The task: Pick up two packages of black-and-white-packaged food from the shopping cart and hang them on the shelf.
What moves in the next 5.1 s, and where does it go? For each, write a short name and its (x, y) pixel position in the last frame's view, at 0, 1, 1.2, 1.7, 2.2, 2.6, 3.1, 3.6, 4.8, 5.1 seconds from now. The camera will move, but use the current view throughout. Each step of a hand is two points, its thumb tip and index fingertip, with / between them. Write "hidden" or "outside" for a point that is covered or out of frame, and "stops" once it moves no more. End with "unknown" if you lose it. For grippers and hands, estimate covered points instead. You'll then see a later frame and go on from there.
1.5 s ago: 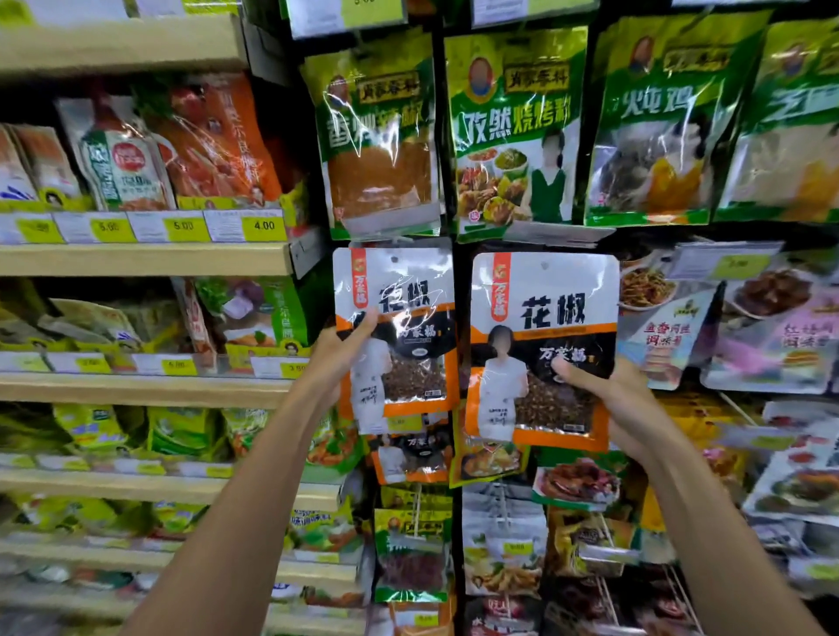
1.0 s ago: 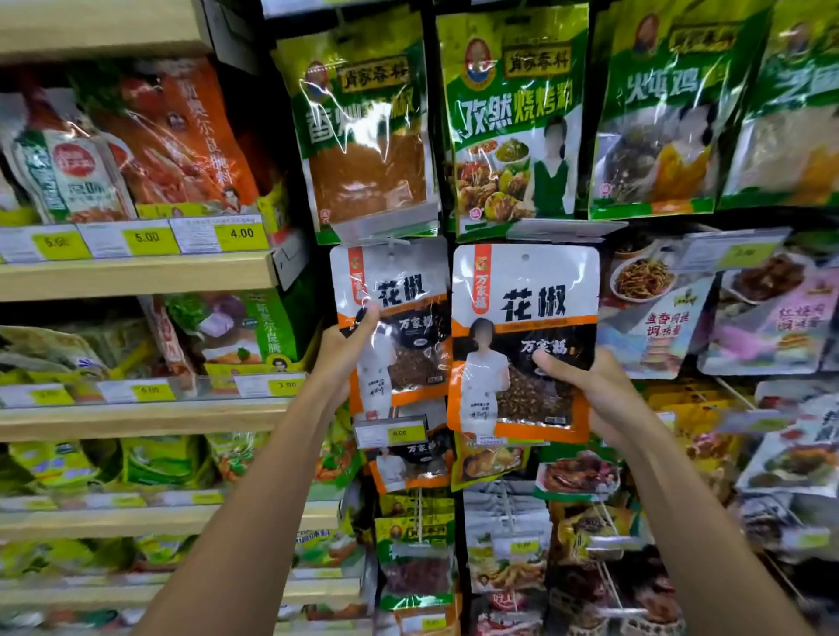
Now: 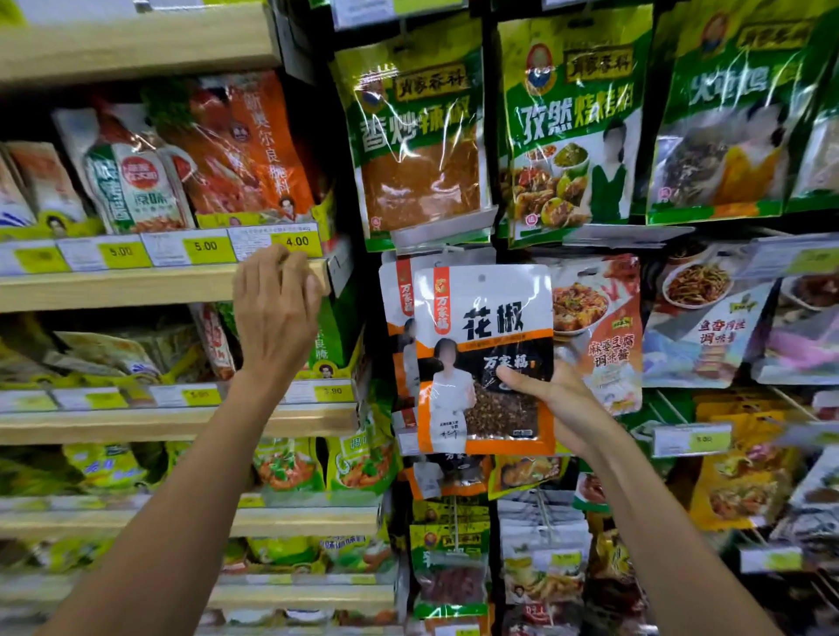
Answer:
black-and-white peppercorn packet: (485, 359) (445, 329) (445, 331) (451, 315) stops
left hand: (302, 268)/(294, 258) (304, 273)/(296, 260) (304, 274)/(297, 262) (452, 425)/(453, 420) outside outside outside outside outside outside
right hand: (498, 369)/(491, 340) (446, 331)/(463, 321) (461, 347)/(470, 342) (597, 469)/(588, 469) outside outside outside outside outside outside

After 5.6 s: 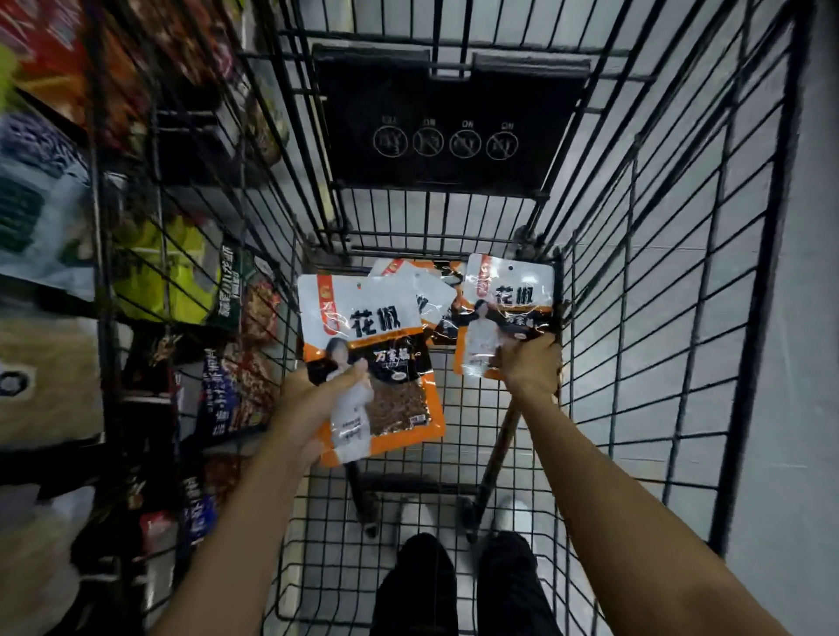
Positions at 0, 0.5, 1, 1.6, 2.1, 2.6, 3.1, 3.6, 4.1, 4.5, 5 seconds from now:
black-and-white peppercorn packet: (371, 366) (360, 365) (331, 385) hidden hidden hidden hidden hidden hidden hidden hidden
black-and-white peppercorn packet: (506, 317) (495, 324) (520, 338) (628, 622) hidden hidden hidden hidden hidden hidden hidden
left hand: (365, 363)/(355, 363) (356, 365)/(347, 361) (331, 378)/(314, 369) outside unknown
right hand: (509, 343)/(537, 340) (483, 346)/(540, 354) (500, 371)/(523, 355) outside unknown

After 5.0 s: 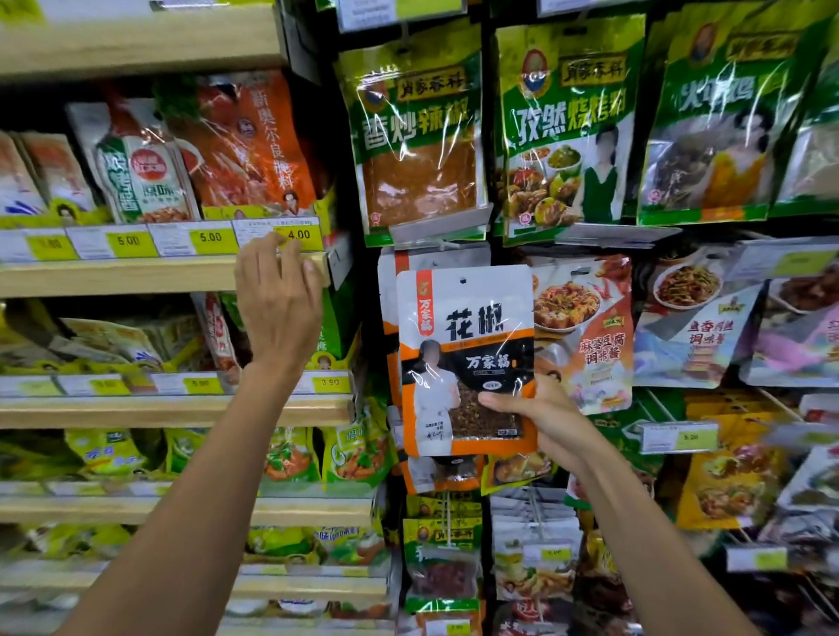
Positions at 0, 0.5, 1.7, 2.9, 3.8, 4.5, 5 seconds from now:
black-and-white peppercorn packet: (467, 361) (438, 339) (443, 338) (439, 322) hidden hidden hidden
left hand: (298, 253)/(288, 246) (298, 261)/(290, 253) (297, 261)/(290, 254) (411, 368)/(407, 349) outside outside outside
right hand: (476, 400)/(478, 367) (447, 375)/(448, 355) (452, 368)/(460, 357) (573, 446)/(578, 433) outside outside outside

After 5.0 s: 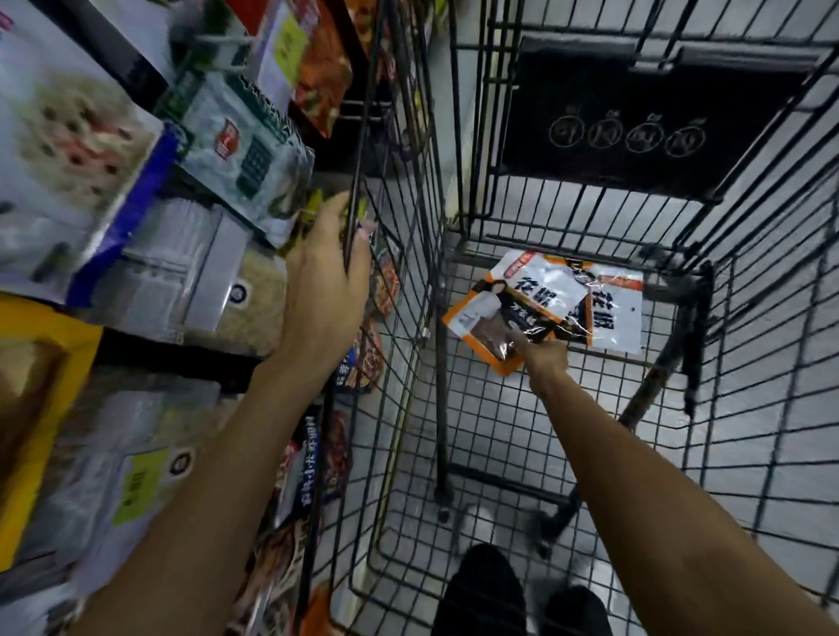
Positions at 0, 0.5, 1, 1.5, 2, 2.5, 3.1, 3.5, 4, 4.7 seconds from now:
black-and-white peppercorn packet: (515, 311) (553, 323) (506, 306) (475, 279) (470, 287) (475, 312) (470, 325) (454, 352) hidden hidden
black-and-white peppercorn packet: (603, 309) (603, 309) (603, 309) (573, 303) (580, 290) (612, 377) (627, 369) (718, 373) hidden hidden
left hand: (359, 223)/(346, 186) (347, 221)/(343, 189) (504, 315)/(480, 314) (478, 288)/(472, 290) (472, 295)/(466, 294) (476, 321)/(470, 321) (473, 330)/(452, 323) (456, 370)/(406, 359) unknown
right hand: (511, 334)/(521, 335) (569, 350)/(569, 339) (556, 337)/(545, 334) (567, 337)/(568, 331) (574, 296)/(574, 304) (608, 393)/(616, 392) (632, 383)/(635, 378) (776, 418)/(753, 407) unknown

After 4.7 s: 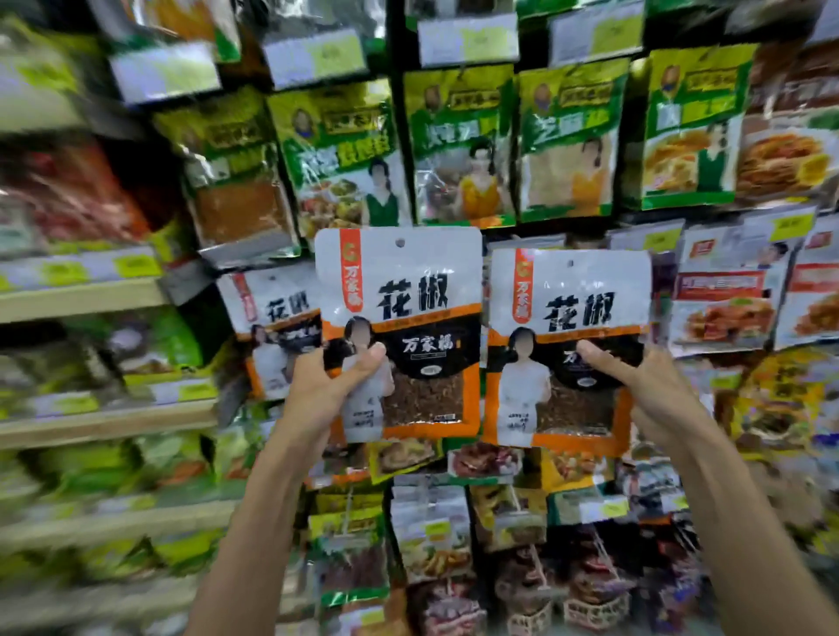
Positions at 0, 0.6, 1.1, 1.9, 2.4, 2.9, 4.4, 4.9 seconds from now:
black-and-white peppercorn packet: (399, 333) (254, 383) (281, 340) (283, 336) (283, 332) (291, 321) hidden hidden
black-and-white peppercorn packet: (568, 351) (360, 375) (344, 335) (331, 330) (331, 333) (331, 337) (269, 329) (275, 323)
left hand: (385, 353)/(381, 345) (243, 389)/(239, 381) (266, 345)/(272, 335) (276, 342)/(270, 331) (276, 324)/(255, 352) (281, 319)/(273, 339) (142, 293)/(136, 278) (140, 294)/(136, 280)
right hand: (577, 347)/(578, 349) (389, 366)/(409, 356) (372, 328)/(385, 322) (360, 326)/(374, 320) (358, 331)/(371, 324) (357, 334)/(375, 321) (286, 321)/(301, 317) (290, 314)/(324, 316)

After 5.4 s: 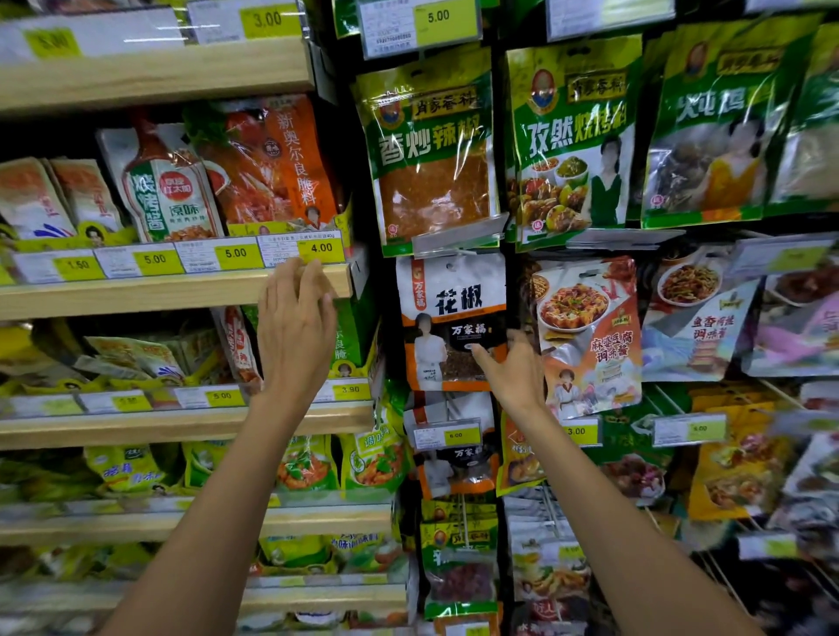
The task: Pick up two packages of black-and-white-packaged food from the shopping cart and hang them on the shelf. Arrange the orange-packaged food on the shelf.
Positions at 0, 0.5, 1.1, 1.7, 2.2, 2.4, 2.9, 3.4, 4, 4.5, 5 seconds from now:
orange mapo tofu sauce packets: (586, 336) (586, 336) (586, 336) (586, 336) (586, 336) (586, 336) (586, 336) (577, 327) stops
left hand: (320, 292)/(312, 266) (431, 342)/(400, 317) (427, 299)/(405, 297) (438, 305)/(402, 292) (437, 315)/(403, 297) (431, 328)/(389, 315) (562, 327)/(525, 295) (556, 309)/(514, 280) (579, 365)/(514, 306) (560, 356)/(516, 341) (569, 361)/(522, 340)
right hand: (475, 343)/(506, 331) (467, 343)/(514, 316) (447, 305)/(473, 283) (450, 310)/(479, 284) (453, 318)/(486, 292) (457, 328)/(507, 300) (617, 320)/(648, 307) (577, 319)/(606, 299) (569, 362)/(608, 305) (565, 354)/(609, 311) (580, 355)/(611, 320)

